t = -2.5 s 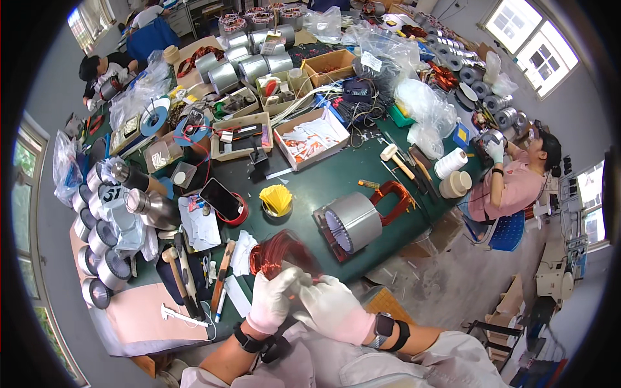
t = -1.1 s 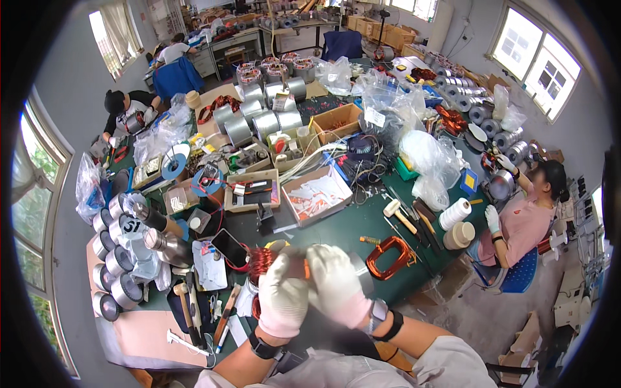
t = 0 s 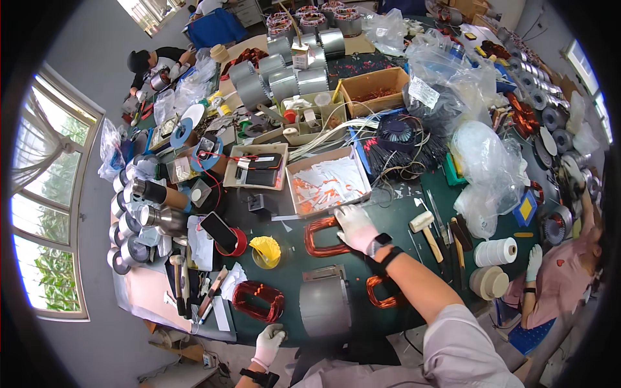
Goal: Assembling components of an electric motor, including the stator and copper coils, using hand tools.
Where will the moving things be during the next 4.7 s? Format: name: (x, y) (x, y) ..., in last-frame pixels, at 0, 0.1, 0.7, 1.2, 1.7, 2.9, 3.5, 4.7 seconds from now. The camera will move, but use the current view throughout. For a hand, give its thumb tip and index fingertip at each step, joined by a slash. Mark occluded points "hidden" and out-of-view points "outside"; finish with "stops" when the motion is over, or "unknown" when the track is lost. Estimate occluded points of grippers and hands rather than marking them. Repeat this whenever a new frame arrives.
left hand: (281, 332)/(281, 326) (287, 333)/(286, 326) (291, 327)/(292, 322) (261, 331)/(261, 325) (269, 330)/(268, 324) (340, 314)/(335, 304) (370, 367)/(376, 358) (333, 331)/(328, 320)
right hand: (341, 232)/(341, 217) (355, 239)/(357, 225) (386, 350)/(389, 349) (359, 355)/(360, 352) (381, 342)/(379, 338) (379, 295)/(389, 281) (351, 353)/(347, 347) (374, 327)/(379, 327)

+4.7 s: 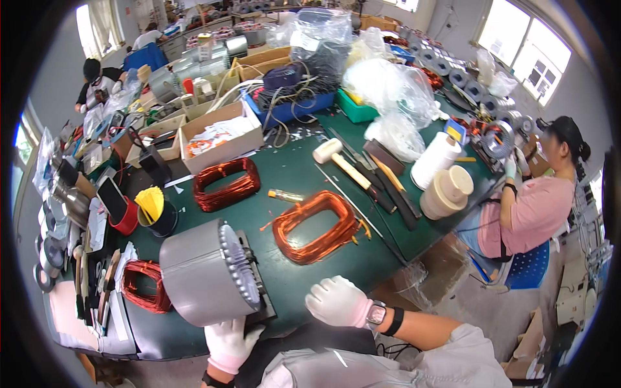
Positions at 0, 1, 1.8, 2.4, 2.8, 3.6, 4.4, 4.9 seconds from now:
thin copper wire coil: hidden hidden hidden hidden hidden (305, 236) (318, 305) (304, 315)
left hand: (259, 329)/(243, 307) (348, 353)/(359, 335) (343, 352)/(360, 335) (338, 351)/(354, 337) (339, 355)/(352, 341) (291, 345)/(294, 335) (322, 322)/(332, 318) (272, 312)/(292, 324)
right hand: (314, 307)/(320, 305) (297, 317)/(297, 312) (297, 319)/(298, 315) (294, 321)/(295, 317) (291, 324)/(293, 317) (307, 216)/(307, 215) (333, 287)/(320, 281) (320, 297)/(315, 295)

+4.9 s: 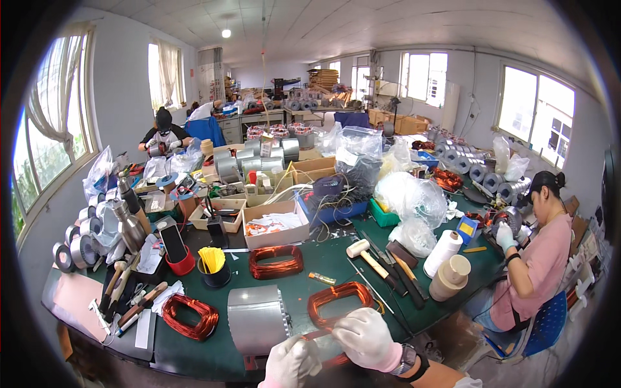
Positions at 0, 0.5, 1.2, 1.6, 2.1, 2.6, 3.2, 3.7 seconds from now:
thin copper wire coil: (325, 346) (319, 342) (314, 345) (294, 357) (306, 372) (319, 361) (327, 372) (326, 356)
left hand: (304, 337)/(315, 351) (279, 337)/(293, 350) (269, 341)/(287, 355) (294, 354)/(297, 358) (291, 368)/(294, 357) (296, 364)/(298, 352) (302, 374)/(307, 366) (303, 373)/(300, 372)
right hand: (338, 339)/(335, 334) (349, 345)/(347, 330) (424, 312)/(430, 296) (303, 361)/(292, 335) (315, 374)/(308, 363) (327, 380)/(318, 367) outside/(305, 384) (319, 376)/(327, 337)

